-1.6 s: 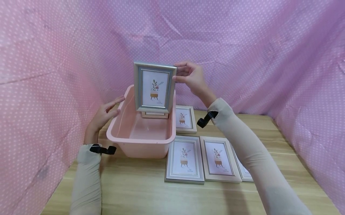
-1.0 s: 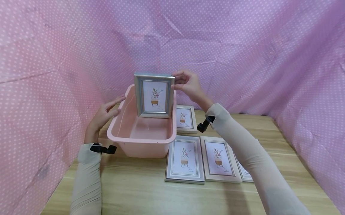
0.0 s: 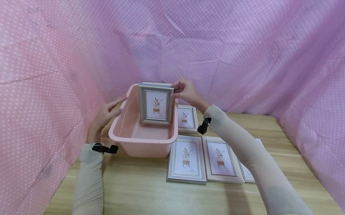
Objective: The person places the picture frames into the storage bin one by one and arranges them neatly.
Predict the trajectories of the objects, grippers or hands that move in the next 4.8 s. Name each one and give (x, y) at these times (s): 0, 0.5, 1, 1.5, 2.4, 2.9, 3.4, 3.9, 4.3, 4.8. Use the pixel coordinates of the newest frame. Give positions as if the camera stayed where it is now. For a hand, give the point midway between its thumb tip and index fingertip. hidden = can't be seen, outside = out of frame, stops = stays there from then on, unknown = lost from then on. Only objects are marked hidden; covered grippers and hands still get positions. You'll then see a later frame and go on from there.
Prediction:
right hand: (169, 92) (168, 94) (168, 95) (169, 93) (169, 91) (170, 91) (174, 90) (184, 96) (193, 99) (199, 103)

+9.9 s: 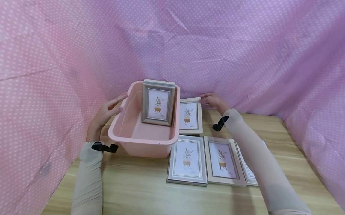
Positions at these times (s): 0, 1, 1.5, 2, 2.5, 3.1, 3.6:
cream wooden picture frame: (188, 116) (190, 115) (195, 115) (201, 109) (204, 102) (203, 94) (190, 88)
right hand: (198, 99) (201, 97) (206, 96) (219, 89) (225, 80) (225, 67) (215, 62)

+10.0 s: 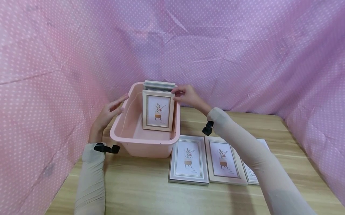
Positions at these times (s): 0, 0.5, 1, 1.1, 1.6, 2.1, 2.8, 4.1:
right hand: (171, 96) (172, 96) (176, 97) (177, 98) (187, 113) (193, 128) (196, 138) (192, 139)

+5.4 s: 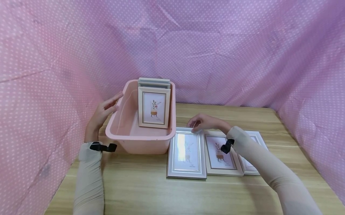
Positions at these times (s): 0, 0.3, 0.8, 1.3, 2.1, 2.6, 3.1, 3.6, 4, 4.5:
silver-white picture frame: (186, 152) (186, 151) (187, 151) (188, 150) (189, 138) (196, 133) (204, 123) (210, 111) (209, 95) (202, 82)
right hand: (188, 131) (190, 130) (193, 129) (194, 129) (198, 117) (203, 112) (211, 104) (222, 90) (227, 75) (222, 60)

